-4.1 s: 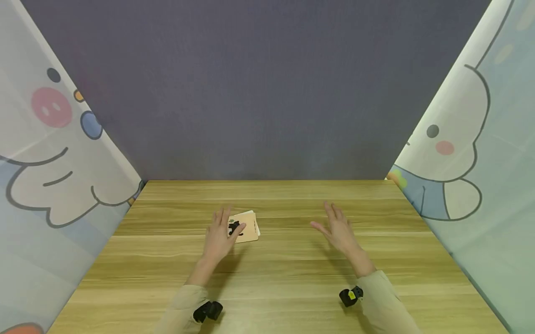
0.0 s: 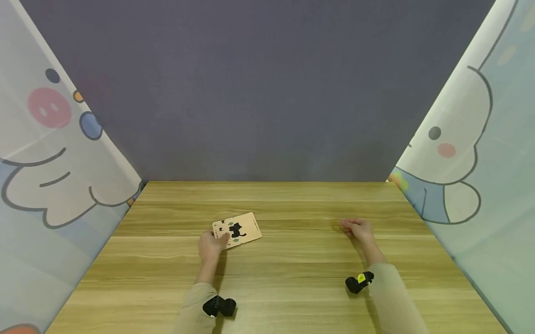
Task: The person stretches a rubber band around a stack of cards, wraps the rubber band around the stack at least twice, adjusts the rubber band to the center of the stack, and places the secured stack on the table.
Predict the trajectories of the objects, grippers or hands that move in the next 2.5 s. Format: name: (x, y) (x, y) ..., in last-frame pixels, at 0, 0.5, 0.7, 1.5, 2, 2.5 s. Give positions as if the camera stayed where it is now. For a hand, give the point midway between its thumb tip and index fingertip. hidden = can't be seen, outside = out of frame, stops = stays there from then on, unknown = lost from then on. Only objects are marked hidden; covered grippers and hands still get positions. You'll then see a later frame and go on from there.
stack of black cat cards: (237, 230) (236, 230) (236, 230) (245, 228) (257, 229) (266, 229)
yellow rubber band: (338, 224) (339, 226) (340, 228) (337, 230) (328, 231) (322, 230)
left hand: (220, 243) (214, 239) (214, 239) (223, 237) (233, 236) (242, 234)
right hand: (346, 224) (343, 222) (341, 222) (342, 223) (331, 223) (327, 227)

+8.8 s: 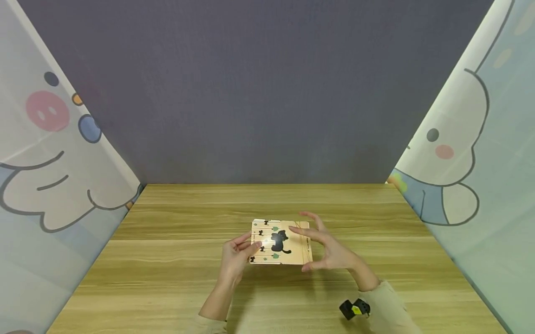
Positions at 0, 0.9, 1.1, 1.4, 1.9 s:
stack of black cat cards: (281, 242) (278, 226) stops
yellow rubber band: (302, 243) (295, 222) stops
left hand: (255, 242) (252, 228) stops
right hand: (296, 254) (306, 233) (308, 235) (307, 239) (304, 244)

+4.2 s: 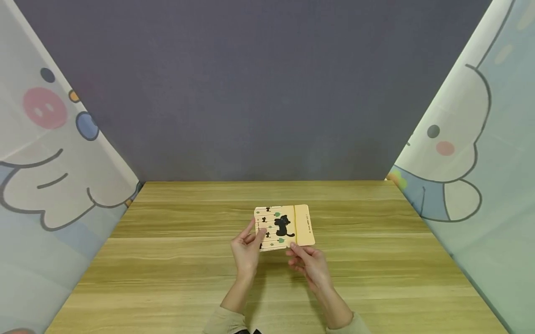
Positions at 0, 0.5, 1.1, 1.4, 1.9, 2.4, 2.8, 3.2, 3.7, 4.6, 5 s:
stack of black cat cards: (284, 227) (284, 228) (285, 230) (286, 231) (288, 232) (289, 233) (290, 234) (291, 235) stops
yellow rubber band: (295, 225) (295, 227) (297, 229) (298, 231) (300, 232) (300, 233) stops
left hand: (257, 227) (257, 227) (259, 228) (261, 229) (262, 231) (262, 232) (264, 232) stops
right hand: (289, 252) (289, 259) (305, 249) (306, 232) (304, 217) (302, 218) (301, 221) (301, 221) (297, 223) stops

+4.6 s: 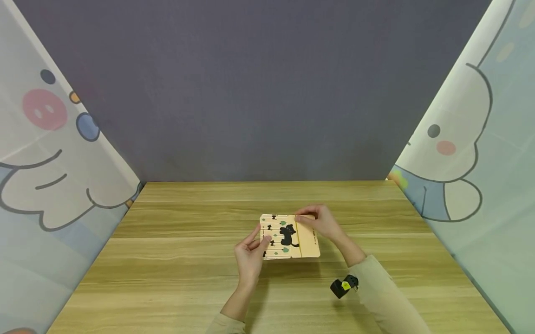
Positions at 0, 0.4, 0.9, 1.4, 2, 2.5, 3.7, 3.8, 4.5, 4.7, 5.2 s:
yellow rubber band: (298, 237) (299, 237) (299, 237) (300, 239) (302, 241) (301, 239) (288, 228) stops
right hand: (295, 221) (293, 221) (294, 221) (292, 222) (294, 225) (297, 218) (305, 258) (302, 261) (297, 256) stops

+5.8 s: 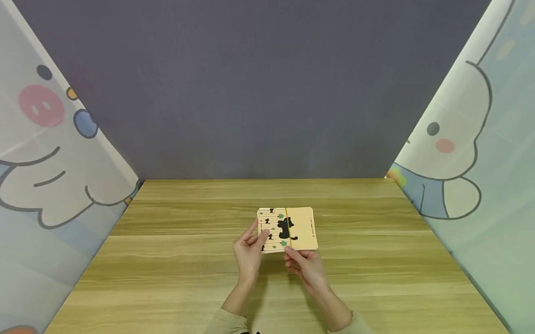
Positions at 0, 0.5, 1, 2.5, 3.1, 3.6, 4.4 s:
stack of black cat cards: (288, 229) (289, 231) (284, 228) (282, 224) (279, 215) stops
yellow rubber band: (288, 229) (289, 231) (285, 228) (282, 224) (279, 215) stops
left hand: (260, 228) (262, 230) (258, 227) (257, 223) (257, 216) stops
right hand: (285, 256) (282, 258) (286, 263) (306, 225) (301, 215) (298, 215) (297, 219)

